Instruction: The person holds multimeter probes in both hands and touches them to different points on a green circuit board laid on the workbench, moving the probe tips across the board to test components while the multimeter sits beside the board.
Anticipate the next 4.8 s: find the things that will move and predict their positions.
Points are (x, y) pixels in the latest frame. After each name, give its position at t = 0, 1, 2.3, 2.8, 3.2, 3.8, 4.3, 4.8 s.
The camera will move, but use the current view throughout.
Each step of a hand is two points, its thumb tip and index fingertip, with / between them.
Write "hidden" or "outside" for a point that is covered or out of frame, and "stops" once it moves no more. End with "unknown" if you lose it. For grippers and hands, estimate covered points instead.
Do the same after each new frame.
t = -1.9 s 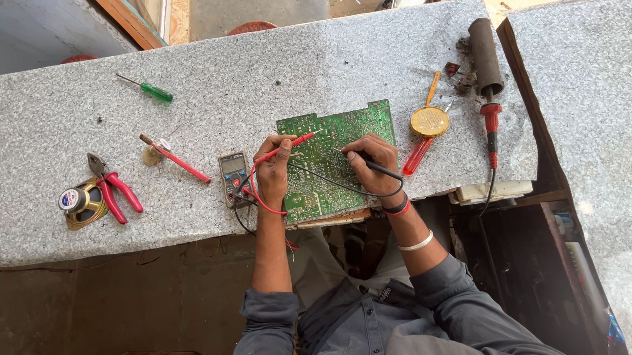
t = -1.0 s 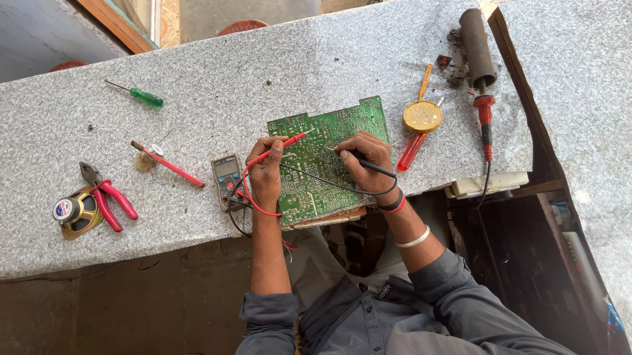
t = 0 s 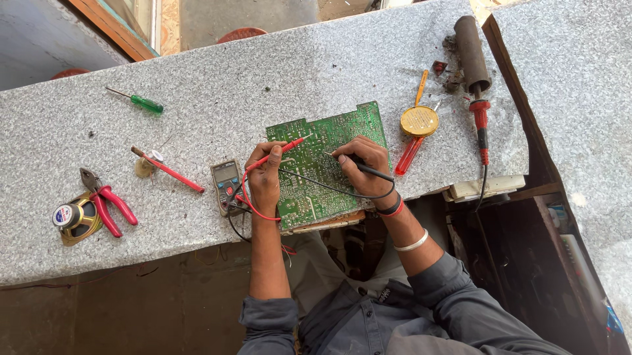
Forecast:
black multimeter probe: (365, 169) (365, 169) (364, 167) (365, 167) (382, 143) (374, 151) (362, 144) (333, 158)
left hand: (277, 147)/(284, 148) (276, 148)/(283, 148) (277, 146)/(285, 147) (276, 146)/(284, 146) (281, 148)/(287, 147) (289, 145)/(295, 133) (286, 141)/(289, 132) (297, 149)/(300, 131)
right hand: (341, 157)/(338, 155) (341, 158)/(338, 156) (342, 157)/(337, 155) (342, 157)/(337, 154) (355, 125)/(354, 118) (347, 141)/(346, 136) (333, 134)/(335, 122) (306, 146)/(299, 118)

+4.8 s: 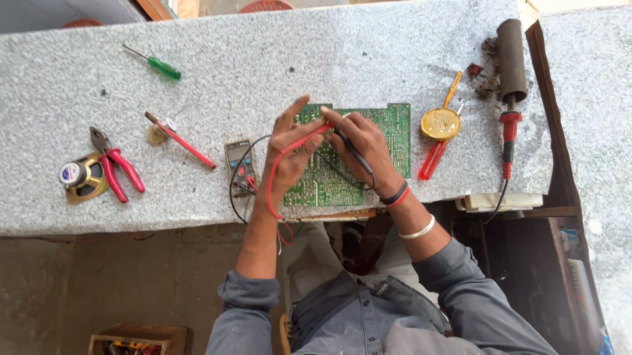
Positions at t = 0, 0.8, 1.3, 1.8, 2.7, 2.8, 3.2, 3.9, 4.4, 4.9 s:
red multimeter probe: (310, 136) (319, 136) (321, 136) (323, 135) (333, 131) (327, 126) (314, 101) (302, 95) stops
black multimeter probe: (354, 153) (358, 150) (361, 151) (363, 151) (375, 148) (378, 146) (387, 133) (381, 105) (389, 102) (389, 101)
green circuit board: (346, 156) (346, 156) (346, 156) (346, 156) (346, 156) (346, 156) (339, 149) (342, 137) stops
left hand: (320, 139)/(324, 120) (111, 218)/(43, 218) unknown
right hand: (329, 136)/(326, 107) (338, 133)/(339, 118) (339, 133)/(339, 117) (341, 133)/(341, 117) (354, 125)/(354, 111) (357, 122)/(357, 107) (362, 112)/(364, 107) (356, 99)/(350, 103) (367, 98)/(358, 99) (367, 97)/(359, 100)

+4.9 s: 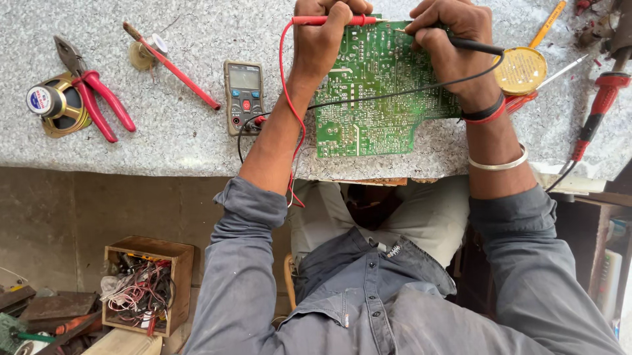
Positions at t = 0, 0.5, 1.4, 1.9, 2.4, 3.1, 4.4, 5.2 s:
black multimeter probe: (462, 42) (458, 45) (474, 39) (462, 47) (465, 48) (460, 53) (453, 61) (448, 62)
right hand: (433, 33)/(419, 36) (426, 37)/(417, 37) (444, 26)/(433, 30) (435, 37)/(421, 39) (432, 40)/(418, 43) (427, 47)/(418, 49) (422, 61)/(410, 64) (420, 61)/(410, 64)

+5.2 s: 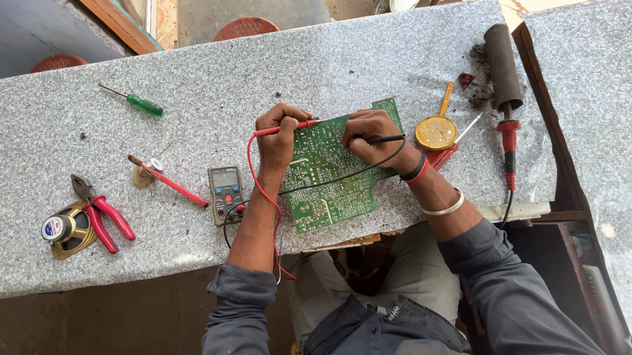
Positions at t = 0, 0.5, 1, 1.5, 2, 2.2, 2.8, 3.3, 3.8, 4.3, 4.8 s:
red multimeter probe: (286, 128) (282, 129) (274, 127) stops
left hand: (292, 119)/(303, 119) (288, 121)/(300, 121) (279, 120)/(292, 118) stops
right hand: (359, 142)/(352, 145) (358, 143)/(353, 146) (356, 141)/(351, 142) (362, 107)/(355, 105) (350, 125)/(345, 119) (350, 143)/(340, 141) (351, 149)/(339, 148) (352, 146)/(340, 148) (351, 143)/(341, 142) (351, 136)/(344, 136) (352, 136)/(343, 134)

